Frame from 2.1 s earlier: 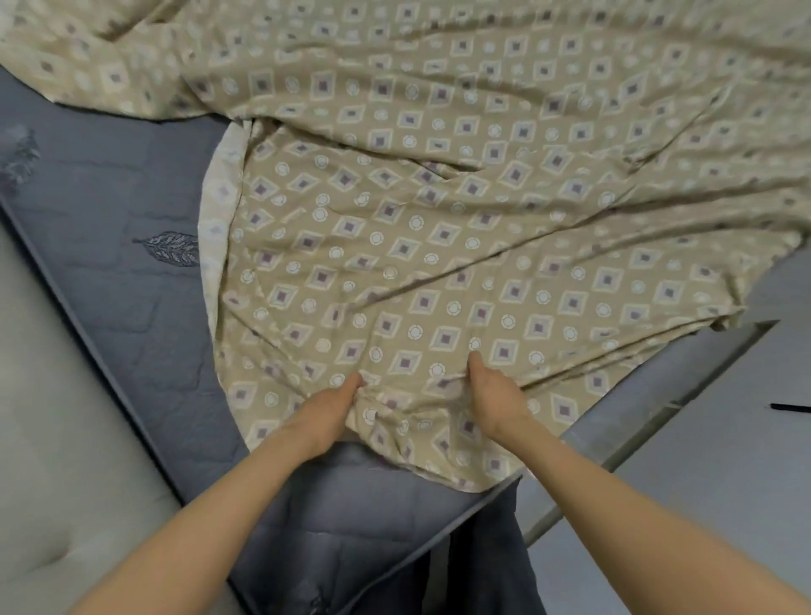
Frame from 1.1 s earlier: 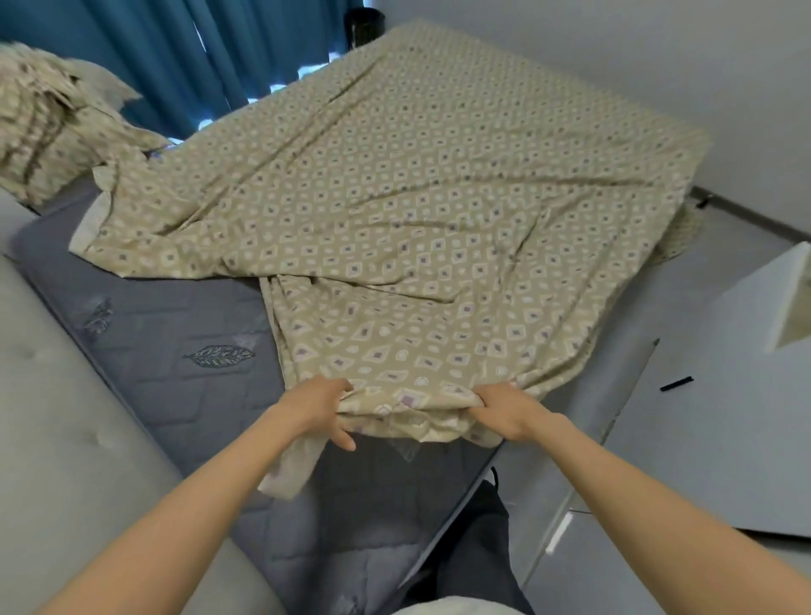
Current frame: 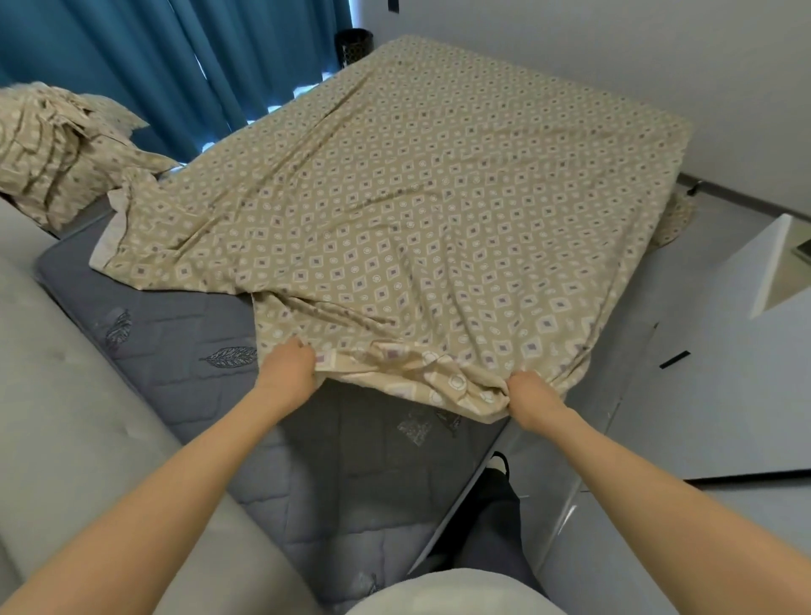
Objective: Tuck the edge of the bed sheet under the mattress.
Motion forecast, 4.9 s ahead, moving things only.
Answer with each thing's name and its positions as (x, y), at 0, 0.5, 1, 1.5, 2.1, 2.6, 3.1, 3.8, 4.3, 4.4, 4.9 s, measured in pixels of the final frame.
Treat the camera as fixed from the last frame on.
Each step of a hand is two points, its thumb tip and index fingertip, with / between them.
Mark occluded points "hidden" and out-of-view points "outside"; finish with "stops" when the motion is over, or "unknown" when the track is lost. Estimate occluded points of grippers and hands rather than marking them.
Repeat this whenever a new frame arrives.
beige diamond-patterned bed sheet: (418, 216) (414, 227) (410, 238) (410, 242) (410, 298) (401, 333) (396, 317) (400, 227) (400, 206) (390, 220) (338, 308)
left hand: (316, 370)/(307, 361) (372, 425)/(357, 403) (336, 439)/(330, 438) (336, 450)/(359, 418) (322, 474)/(314, 480) (294, 494)/(289, 495) (330, 468)/(340, 449) (363, 335)/(362, 327) (324, 382)/(316, 381) (327, 412)/(324, 413) (391, 519)/(389, 512)
right hand: (513, 394)/(509, 395) (507, 439)/(492, 390) (524, 424)/(517, 418) (524, 465)/(520, 437) (485, 496)/(479, 459) (457, 513)/(448, 484) (457, 491)/(450, 471) (475, 357)/(460, 349) (427, 325)/(411, 330) (417, 327)/(400, 336) (373, 428)/(368, 443)

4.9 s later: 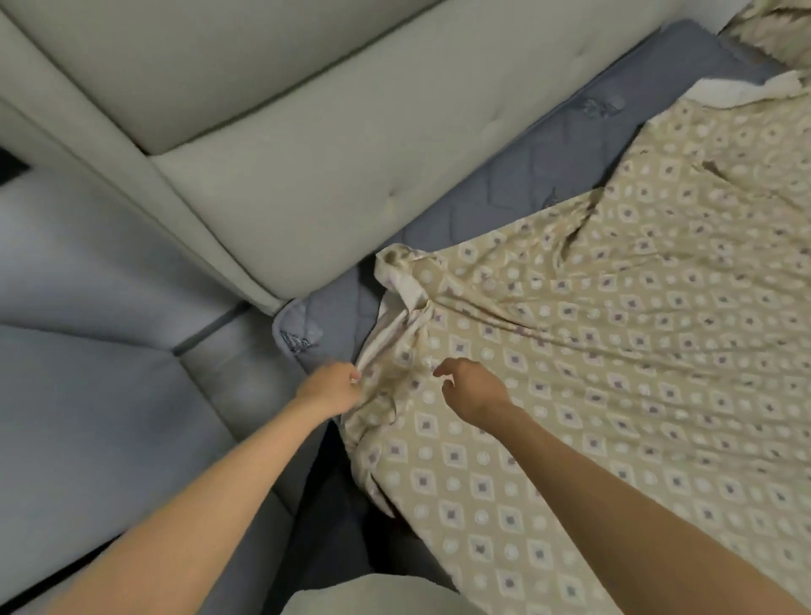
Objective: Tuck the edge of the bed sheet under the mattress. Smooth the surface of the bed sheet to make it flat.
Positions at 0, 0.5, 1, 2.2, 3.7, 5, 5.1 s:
beige diamond-patterned bed sheet: (621, 355) (513, 356) (488, 371) (434, 367) (400, 370) (681, 405) (681, 405)
left hand: (355, 379)/(362, 377) (365, 393)/(364, 368) (312, 411)/(308, 419) (298, 349)/(283, 331) (284, 318)/(286, 325) (299, 321)/(289, 323) (315, 312)/(305, 312)
right hand: (450, 377)/(435, 367) (402, 364)/(385, 345) (357, 365)/(353, 361) (350, 305)/(337, 278) (306, 293)/(315, 293) (374, 319)/(369, 300) (399, 316)/(392, 300)

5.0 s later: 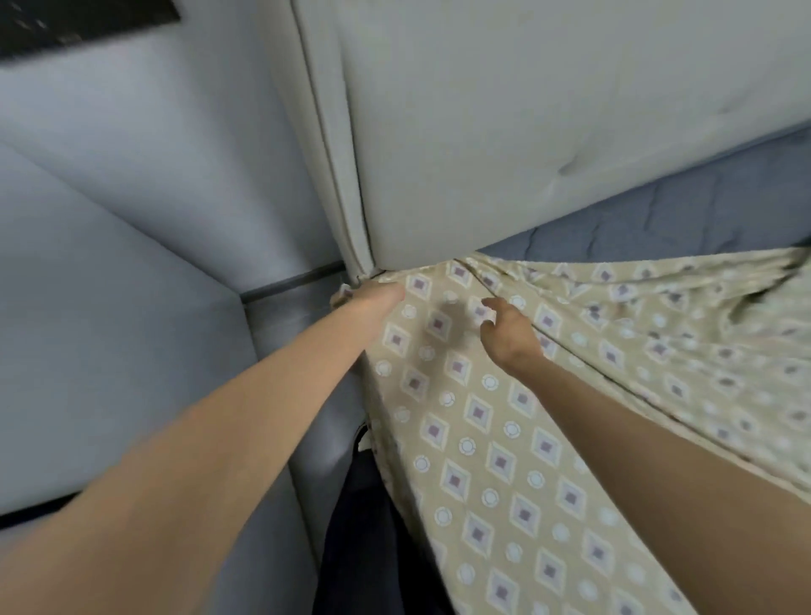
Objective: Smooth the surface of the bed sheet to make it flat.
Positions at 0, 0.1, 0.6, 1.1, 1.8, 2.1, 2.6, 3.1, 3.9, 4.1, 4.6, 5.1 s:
left hand: (401, 294)/(384, 294) (429, 286)/(412, 285) outside unknown
right hand: (490, 320)/(486, 297) (530, 325)/(522, 303) outside unknown

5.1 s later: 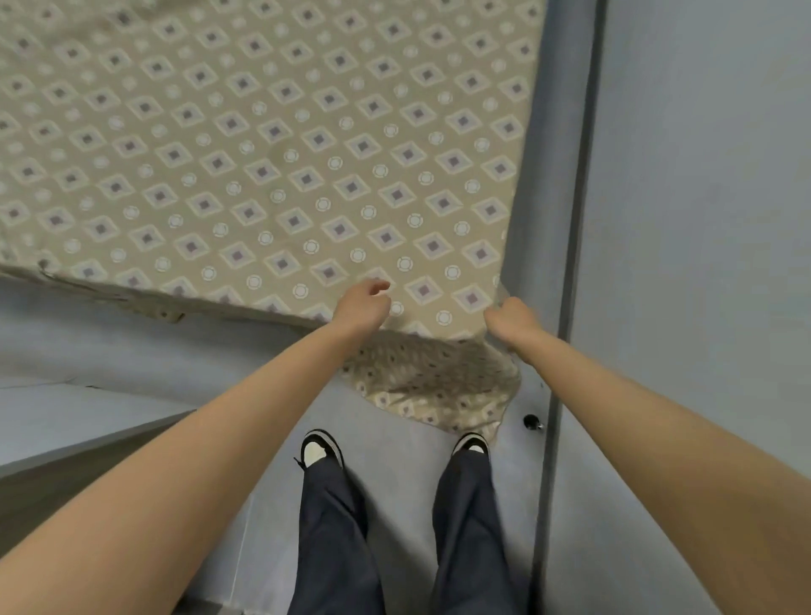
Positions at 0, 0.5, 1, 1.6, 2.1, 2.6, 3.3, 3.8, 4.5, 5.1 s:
beige diamond-patterned bed sheet: (266, 139) (323, 201) (316, 167) (354, 187) (350, 182) (306, 113) (285, 99) (289, 75) (325, 55) (359, 36)
left hand: (379, 300)/(386, 283) (390, 315)/(393, 294) (401, 281)/(412, 252) (431, 299)/(452, 263) (445, 276)/(461, 243) (398, 266)/(404, 240) (334, 186)/(337, 150) (331, 134)/(339, 131) (391, 95)/(400, 76) (412, 84)/(418, 69)
right hand: (493, 311)/(493, 309) (483, 310)/(490, 323) (521, 246)/(515, 260) (490, 333)/(493, 333) (527, 318)/(515, 310) (509, 263)/(495, 251) (443, 195)/(441, 169) (464, 153)/(456, 139) (514, 132)/(534, 127) (539, 109)/(539, 99)

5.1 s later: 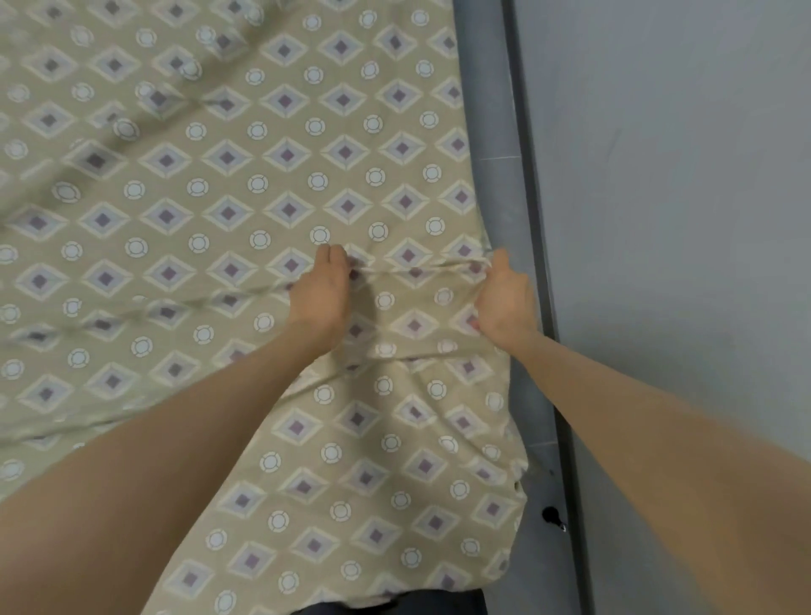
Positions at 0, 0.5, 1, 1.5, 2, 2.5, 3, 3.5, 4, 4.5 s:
beige diamond-patterned bed sheet: (247, 254) (254, 234) (193, 244) (88, 135) stops
left hand: (335, 289)/(337, 269) (338, 253)/(344, 231) (341, 257)/(357, 236) outside unknown
right hand: (501, 283)/(496, 262) (502, 240)/(495, 240) (469, 261)/(478, 230) (243, 297)/(211, 244) unknown

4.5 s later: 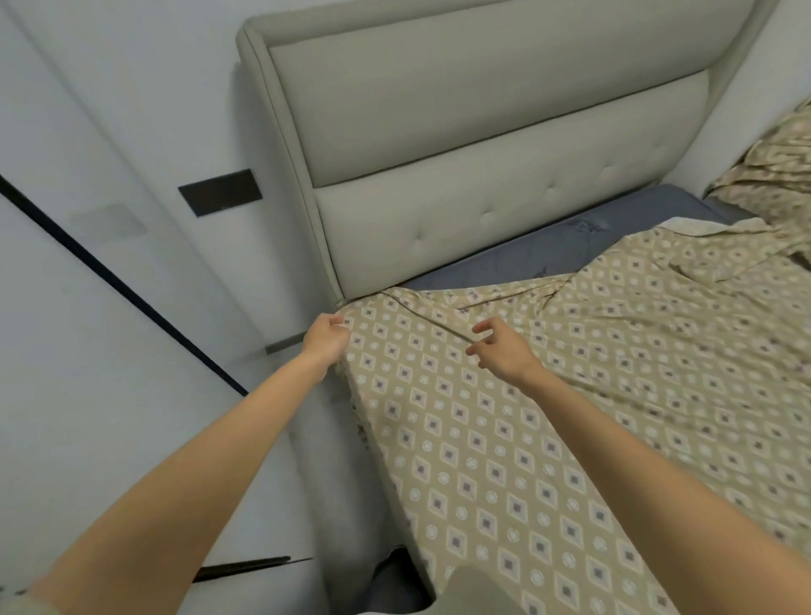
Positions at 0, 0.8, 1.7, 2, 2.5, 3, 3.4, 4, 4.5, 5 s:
beige diamond-patterned bed sheet: (608, 406) (608, 406) (423, 347) (423, 348) (421, 349) (421, 350) (430, 351) (474, 350) (494, 348) (498, 340)
left hand: (339, 329)/(342, 318) (306, 294)/(311, 292) (338, 316)/(335, 316) (338, 309)/(341, 311) (344, 306)/(343, 308) (339, 310)/(341, 312) (340, 317)/(329, 314) (409, 320)/(413, 308) (425, 323)/(430, 309) (436, 314)/(436, 299)
right hand: (477, 344)/(475, 329) (382, 292)/(385, 280) (388, 300)/(392, 300) (390, 295)/(395, 291) (402, 284)/(412, 289) (379, 301)/(389, 295) (378, 299)/(386, 294) (455, 325)/(471, 297) (478, 335)/(484, 321) (488, 293)/(499, 286)

